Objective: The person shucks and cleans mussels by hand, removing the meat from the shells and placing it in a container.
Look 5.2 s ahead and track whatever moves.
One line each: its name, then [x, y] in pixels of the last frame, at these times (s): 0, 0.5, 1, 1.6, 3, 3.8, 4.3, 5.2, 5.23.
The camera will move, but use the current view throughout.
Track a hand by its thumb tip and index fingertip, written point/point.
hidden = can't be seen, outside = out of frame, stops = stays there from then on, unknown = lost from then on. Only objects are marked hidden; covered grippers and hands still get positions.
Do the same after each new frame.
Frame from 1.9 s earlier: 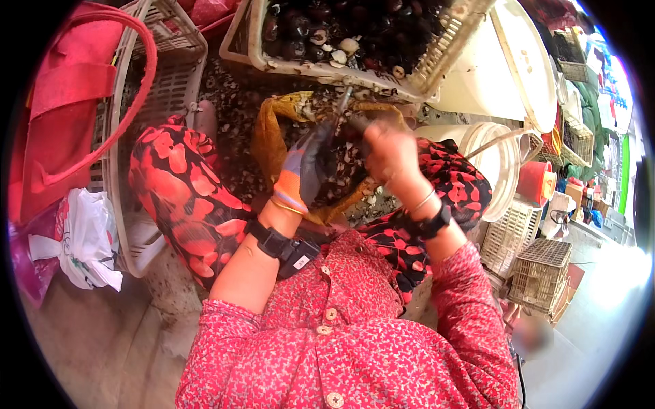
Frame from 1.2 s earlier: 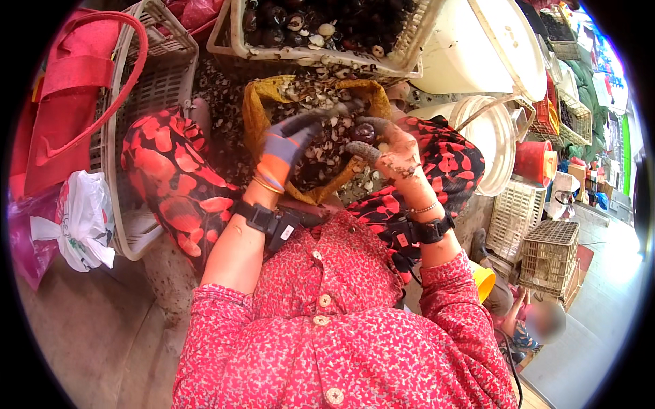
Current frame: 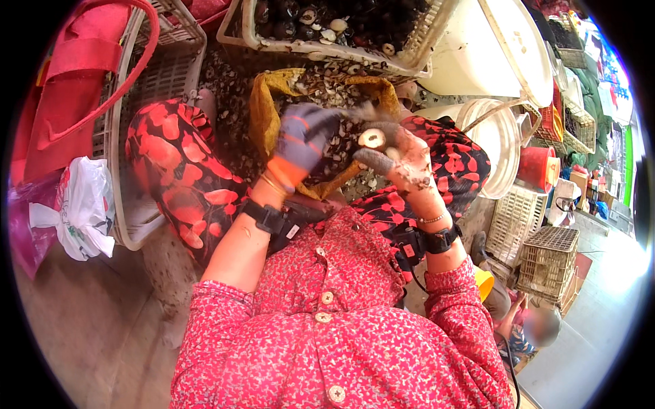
small paring knife: [346, 113] [340, 100] [357, 105] [358, 123] [341, 105] [333, 118] [343, 107] [380, 136] [384, 141]
round water chestnut: [372, 138] [379, 141] [353, 142] [375, 133] [372, 138] [368, 143] [372, 137] [379, 126] [378, 127]
round water chestnut: [393, 154] [399, 157] [369, 155] hidden [393, 157] [388, 161] [386, 160] stops
left hand: [326, 127]/[340, 114] [317, 117]/[326, 104] [342, 135]/[351, 123] [334, 131]/[345, 119] [318, 128]/[335, 114] [305, 123]/[312, 118] [317, 120]/[331, 104] [339, 143]/[357, 127] [339, 143]/[357, 128]
right hand: [358, 159]/[366, 129] [363, 154]/[375, 128] [343, 158]/[356, 129] [371, 143]/[376, 121] [361, 152]/[367, 133] [352, 162]/[365, 124] [373, 146]/[371, 122] [391, 135]/[382, 125] [390, 136]/[381, 125]

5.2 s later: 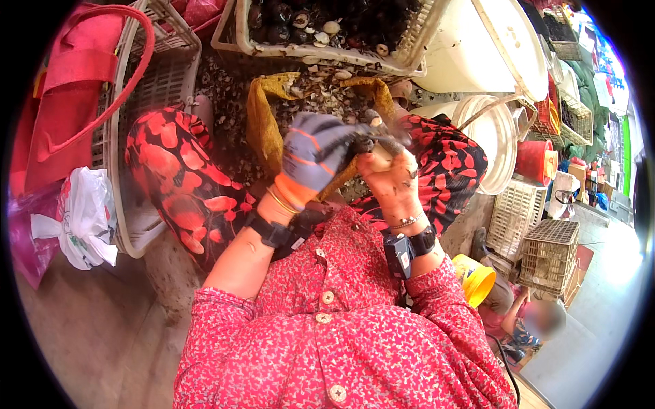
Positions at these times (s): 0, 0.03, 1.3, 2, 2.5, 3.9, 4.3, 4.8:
small paring knife: [377, 136] [381, 140] [347, 114] [345, 115] [343, 114] [374, 129] [351, 117] [348, 122]
round water chestnut: [375, 126] [374, 126] [373, 129] [366, 132] [366, 130] [368, 123] [364, 131] [361, 130]
left hand: [336, 144]/[353, 128] [336, 144]/[353, 128] [325, 131]/[333, 116] [327, 131]/[333, 114] [326, 133]/[332, 117] [335, 133]/[350, 121] [329, 131]/[335, 118] [326, 132]/[337, 119]
right hand: [387, 134]/[378, 124] [386, 135]/[377, 125] [383, 130]/[380, 116] [387, 137]/[379, 123] [390, 135]/[374, 119] [382, 134]/[374, 120] [374, 135]/[368, 123] [368, 147]/[364, 121]

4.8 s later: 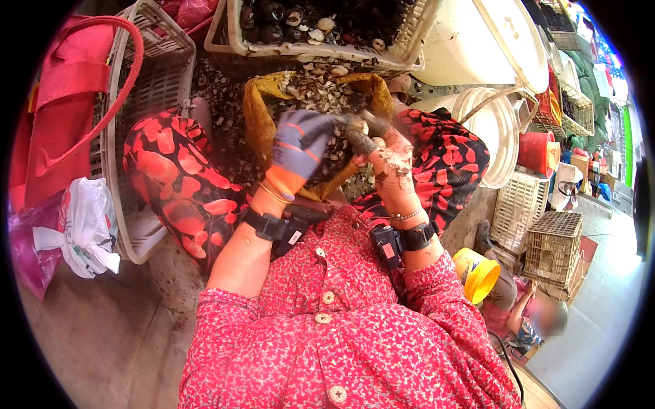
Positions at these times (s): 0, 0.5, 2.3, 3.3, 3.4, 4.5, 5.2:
small paring knife: [346, 120] [349, 118] [315, 86] [344, 104] [349, 107] [350, 122] [366, 114]
round water chestnut: [359, 128] [365, 131] hidden [354, 146] [358, 147] [388, 143] [367, 167]
round water chestnut: hidden hidden hidden [335, 136] [340, 138] [366, 132] [356, 135]
left hand: [324, 131]/[335, 117] [323, 132]/[338, 119] [294, 111]/[298, 99] [331, 130]/[337, 120] [335, 132]/[337, 122] [323, 132]/[336, 117] [340, 132]/[345, 113]
right hand: [368, 145]/[362, 118] [368, 142]/[363, 126] [376, 59]/[370, 48] [344, 125]/[332, 127] [354, 125]/[338, 128] [358, 155]/[364, 123] [375, 141]/[357, 136]

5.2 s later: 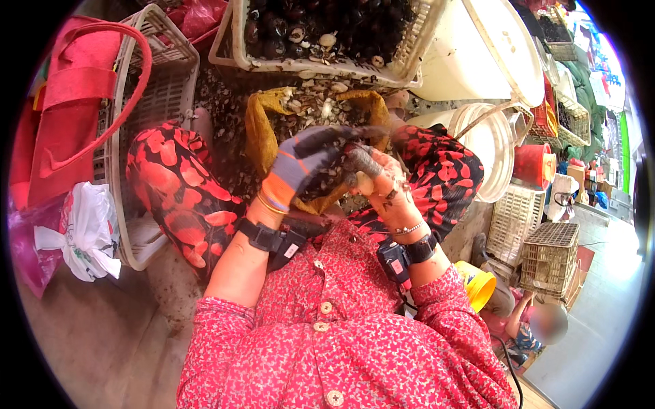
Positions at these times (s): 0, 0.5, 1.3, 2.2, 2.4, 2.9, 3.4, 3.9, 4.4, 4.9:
small paring knife: [363, 132] [352, 136] [344, 135] [355, 146] [343, 132] [337, 118] [373, 153] [324, 117] [361, 145] [360, 137]
round water chestnut: [363, 183] [387, 159] hidden [384, 161] [382, 163] [382, 163] [375, 175] [367, 178] stops
round water chestnut: [353, 152] [365, 145] [366, 139] [362, 152] [361, 152] [363, 149] [367, 145] [360, 149] stops
left hand: [338, 149]/[343, 130] [325, 147]/[332, 132] [316, 150]/[326, 135] [331, 154]/[349, 143] [319, 150]/[332, 135] [314, 138]/[324, 122] [327, 154]/[344, 141] [304, 141]/[312, 125] [332, 152]/[345, 140] [331, 150]/[341, 138]
right hand: [371, 158]/[354, 153] [361, 158]/[364, 140] [363, 145]/[378, 124] [363, 163]/[360, 147] [354, 165]/[359, 143] [353, 164]/[360, 140] [377, 149]/[368, 137] [367, 151]/[362, 140] [374, 151]/[365, 143] [373, 148]/[363, 143]

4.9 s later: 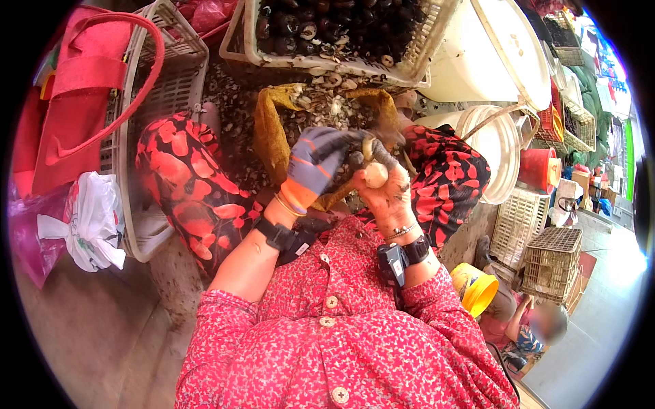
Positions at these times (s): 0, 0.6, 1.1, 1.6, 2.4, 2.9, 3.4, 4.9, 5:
small paring knife: [368, 135] [369, 137] [366, 137] [364, 137] [357, 130] [357, 135] [354, 131] [347, 114] [354, 119]
round water chestnut: [376, 175] [378, 173] [372, 172] [374, 174] [379, 175] [375, 179] [455, 117] hidden hidden
round water chestnut: [367, 148] [365, 148] [361, 149] [363, 148] [368, 144] [364, 149] [447, 96] hidden hidden
left hand: [339, 147]/[349, 135] [339, 147]/[352, 131] [334, 143]/[346, 131] [334, 147]/[347, 133] [337, 147]/[344, 134] [335, 149]/[345, 136] [329, 144]/[334, 134] [333, 138]/[342, 130] [337, 146]/[346, 137]
right hand: [381, 146]/[371, 141] [382, 147]/[372, 139] [391, 157]/[377, 139] [396, 158]/[375, 141] [381, 152]/[371, 141] [377, 153]/[368, 142] [464, 117]/[453, 104] [335, 159]/[338, 138] [340, 161]/[337, 149]

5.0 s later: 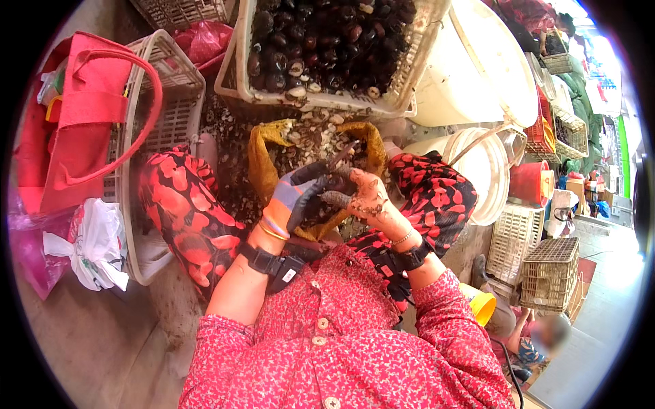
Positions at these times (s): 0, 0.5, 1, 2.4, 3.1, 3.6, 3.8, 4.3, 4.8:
small paring knife: [343, 154] [336, 158] [328, 155] [342, 154] [345, 173] [360, 184] [365, 189] [336, 154] [367, 186]
round water chestnut: [341, 183] [362, 175] [356, 181] [367, 173] [366, 179] [357, 184] [363, 182] [354, 187] [358, 179]
left hand: [327, 180]/[336, 172] [321, 177]/[327, 162] [313, 173]/[318, 159] [316, 168]/[319, 158] [317, 180]/[326, 170] [330, 185]/[344, 177] [332, 186]/[347, 174] [311, 170]/[317, 156] [327, 187]/[344, 175]
right hand: [330, 194]/[329, 182] [352, 188]/[354, 168] [347, 196]/[352, 178] [359, 188]/[363, 166] [367, 187]/[375, 164] [348, 197]/[352, 178] [353, 197]/[357, 174] [337, 203]/[348, 174] [377, 181]/[363, 166]

